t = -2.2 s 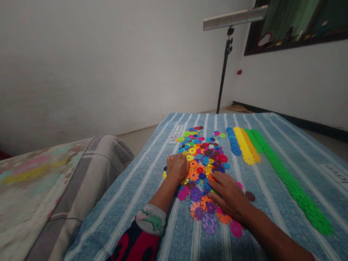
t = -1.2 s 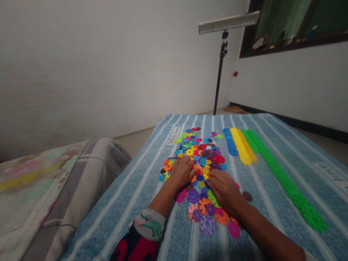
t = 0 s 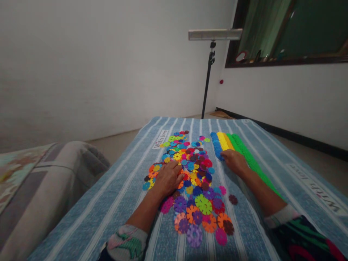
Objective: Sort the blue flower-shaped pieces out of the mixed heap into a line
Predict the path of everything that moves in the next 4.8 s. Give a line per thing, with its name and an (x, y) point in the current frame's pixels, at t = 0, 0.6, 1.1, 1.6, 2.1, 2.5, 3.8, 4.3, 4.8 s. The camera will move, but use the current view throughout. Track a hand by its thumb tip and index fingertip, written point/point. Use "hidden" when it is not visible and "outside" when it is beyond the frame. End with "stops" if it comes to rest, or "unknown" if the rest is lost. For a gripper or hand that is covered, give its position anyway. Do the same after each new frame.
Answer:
left hand: (184, 175)/(182, 173) (183, 174)/(182, 175) (182, 174)/(181, 174) (182, 174)/(181, 173) (180, 173)/(178, 177) (178, 171)/(175, 178) (177, 169)/(175, 177) (169, 166)/(172, 168) (163, 167)/(165, 163)

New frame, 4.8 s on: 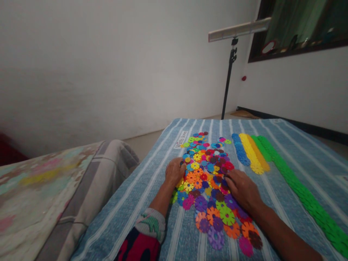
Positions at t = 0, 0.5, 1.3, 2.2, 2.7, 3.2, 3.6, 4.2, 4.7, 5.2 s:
blue flower-shaped piece: (182, 163) (184, 165) hidden (201, 190) (231, 167) (238, 163) (242, 160) stops
right hand: (227, 178)/(225, 180) (224, 179)/(222, 181) (226, 179)/(222, 182) (215, 184)/(214, 186) (232, 169)/(227, 169) unknown

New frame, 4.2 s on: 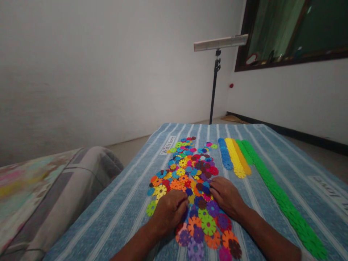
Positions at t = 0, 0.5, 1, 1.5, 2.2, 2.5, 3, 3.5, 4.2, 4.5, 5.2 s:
left hand: (186, 200)/(188, 205) (215, 165)/(213, 160) (195, 183)/(199, 175) (199, 171)/(201, 167) (200, 169)/(199, 169) (200, 171)/(199, 171) (203, 160)/(205, 160) (206, 165)/(206, 162) (197, 152)/(196, 152) unknown

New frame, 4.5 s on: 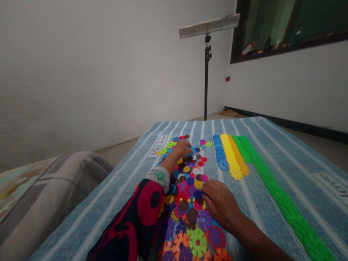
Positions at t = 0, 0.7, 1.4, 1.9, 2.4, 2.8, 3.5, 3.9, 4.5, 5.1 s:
right hand: (205, 194)/(202, 198) (205, 195)/(202, 197) (205, 195)/(202, 197) (205, 195)/(201, 196) (205, 195)/(202, 198) (205, 195)/(200, 196) (205, 194)/(199, 195) (205, 194)/(199, 195) (205, 195)/(199, 195) (205, 195)/(198, 191)

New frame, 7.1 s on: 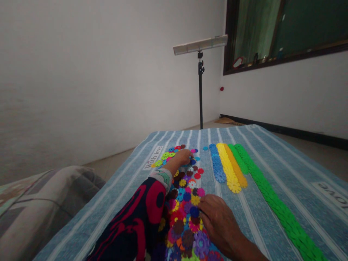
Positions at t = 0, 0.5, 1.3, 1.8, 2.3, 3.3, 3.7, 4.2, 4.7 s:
light blue flower-shaped piece: (197, 159) (197, 159) (198, 158) (205, 147) (205, 150) stops
left hand: (188, 161)/(193, 160) (192, 155)/(194, 155) (196, 160)/(196, 160) (203, 149)/(204, 147) (196, 148)/(197, 146) (172, 170)/(174, 168) (174, 166)/(174, 166) (168, 165)/(171, 164) (169, 169)/(173, 166)

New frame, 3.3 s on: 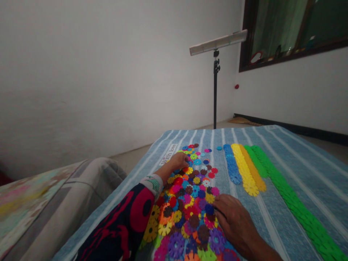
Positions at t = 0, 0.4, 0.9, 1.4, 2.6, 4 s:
left hand: (186, 166)/(187, 165) (188, 162)/(187, 163) (182, 161)/(184, 160) (183, 164)/(187, 162) (184, 169)/(188, 166) (176, 161)/(178, 159)

